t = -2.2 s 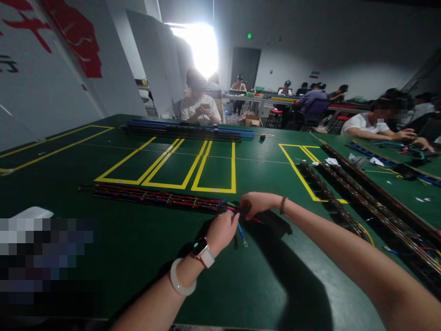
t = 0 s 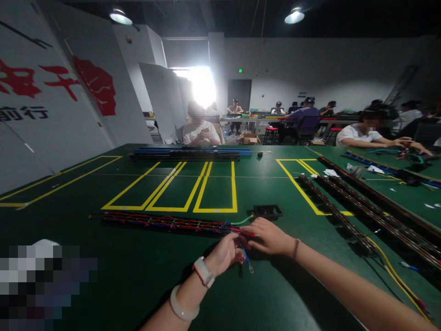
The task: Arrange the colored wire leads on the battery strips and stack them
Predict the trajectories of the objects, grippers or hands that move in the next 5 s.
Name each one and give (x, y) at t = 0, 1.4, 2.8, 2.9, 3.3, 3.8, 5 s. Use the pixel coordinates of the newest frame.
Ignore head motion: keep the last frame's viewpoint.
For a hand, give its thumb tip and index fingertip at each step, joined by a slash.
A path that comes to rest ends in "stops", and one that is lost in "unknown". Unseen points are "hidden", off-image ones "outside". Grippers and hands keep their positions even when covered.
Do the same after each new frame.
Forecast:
battery strip with red wiring and multicolored leads: (165, 223) (165, 222) (185, 203) (186, 199) (193, 191) (197, 184) (200, 185)
left hand: (239, 234)/(245, 241) (240, 243)/(235, 255) (224, 223)/(226, 231) (224, 223)/(226, 230) (225, 223)/(227, 231) (225, 223)/(226, 231) (230, 227)/(228, 236)
right hand: (250, 243)/(241, 231) (254, 225)/(251, 220) (237, 203)/(240, 198) (236, 200)/(239, 196) (236, 193)/(241, 189) (238, 186)/(246, 177) (334, 215)/(347, 219)

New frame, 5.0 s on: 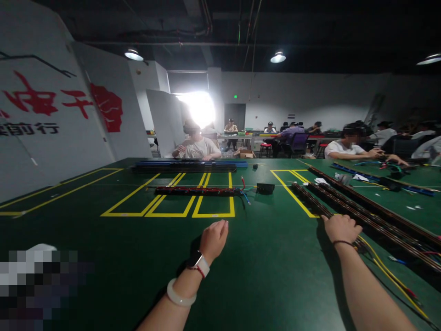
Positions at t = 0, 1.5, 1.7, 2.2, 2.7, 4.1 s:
short battery strip with yellow leads: (319, 210) (190, 236) (195, 235) (195, 235) (189, 234) (187, 234)
left hand: (228, 224)/(227, 234) (251, 268)/(257, 262) (264, 294)/(270, 286) (259, 246)/(267, 264) (250, 239)/(259, 243) (248, 237)/(252, 240)
right hand: (325, 216)/(337, 219) (220, 235)/(214, 225) (243, 229)/(240, 217) (254, 240)/(253, 237) (251, 240)/(245, 239) (255, 244)/(256, 247)

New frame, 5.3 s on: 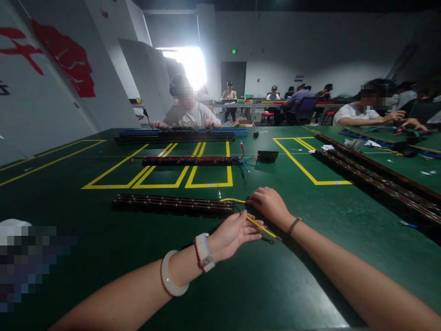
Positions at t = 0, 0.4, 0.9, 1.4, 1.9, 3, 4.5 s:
left hand: (250, 212)/(253, 217) (241, 208)/(243, 221) (240, 217)/(236, 220) (255, 226)/(239, 221) (248, 207)/(255, 222) (237, 202)/(246, 205) (239, 211)/(237, 220)
right hand: (249, 202)/(252, 202) (251, 202)/(251, 202) (247, 203)/(246, 200) (242, 211)/(239, 198) (249, 205)/(248, 206) (246, 219)/(247, 215) (247, 200)/(249, 201)

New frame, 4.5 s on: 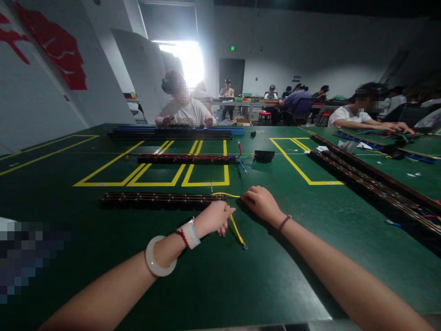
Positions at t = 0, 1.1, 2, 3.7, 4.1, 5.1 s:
short battery strip with yellow leads: (163, 200) (165, 195) (176, 165) stops
long battery strip with red and blue leads: (361, 180) (361, 180) (361, 180) (384, 178) (315, 182) (152, 190)
left hand: (235, 210)/(233, 219) (257, 259)/(242, 252) (257, 266)/(243, 257) (255, 257)/(242, 254) (256, 268)/(241, 261) (254, 276)/(240, 266)
right hand: (243, 200)/(245, 201) (213, 197)/(218, 189) (208, 172)/(211, 157) (409, 190)/(427, 192) unknown

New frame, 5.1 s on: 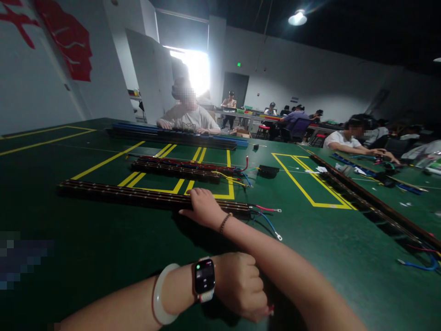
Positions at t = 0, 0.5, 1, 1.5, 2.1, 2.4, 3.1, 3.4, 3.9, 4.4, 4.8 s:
long battery strip with red and blue leads: (155, 199) (161, 200) (164, 200) (161, 200) (168, 198) stops
left hand: (272, 315)/(253, 300) (261, 235)/(257, 262) (257, 229)/(262, 230) (247, 222)/(248, 230) (248, 224)/(255, 232) (246, 226)/(253, 236) (247, 226)/(251, 235) (248, 226)/(245, 243) (248, 219)/(249, 235) (248, 219)/(254, 227) (248, 223)/(252, 229)
right hand: (183, 210)/(190, 196) (267, 219)/(266, 210) (254, 223)/(255, 225) (247, 238)/(246, 237) (254, 225)/(264, 233) (252, 215)/(259, 219) (252, 217)/(261, 222) (252, 218)/(259, 221) (246, 239)/(248, 217) (252, 227)/(249, 229) (252, 241)/(245, 236)

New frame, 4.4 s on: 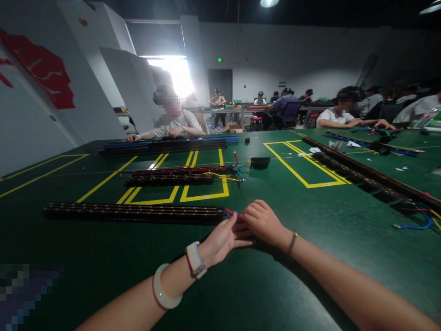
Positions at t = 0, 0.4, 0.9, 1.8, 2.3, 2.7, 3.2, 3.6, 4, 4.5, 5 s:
left hand: (238, 213)/(246, 219) (239, 216)/(243, 221) (239, 215)/(245, 223) (239, 214)/(245, 223) (243, 216)/(244, 236) (236, 209)/(242, 241) (238, 215)/(244, 219) (237, 216)/(242, 218) (239, 214)/(243, 223) stops
right hand: (244, 220)/(242, 221) (245, 233)/(239, 229) (245, 225)/(253, 228) (246, 209)/(254, 210) (246, 210)/(250, 209) (244, 231)/(243, 213) (244, 224)/(241, 222) (247, 230)/(239, 223) (244, 227)/(251, 230) (246, 214)/(255, 220) (244, 210)/(253, 214)

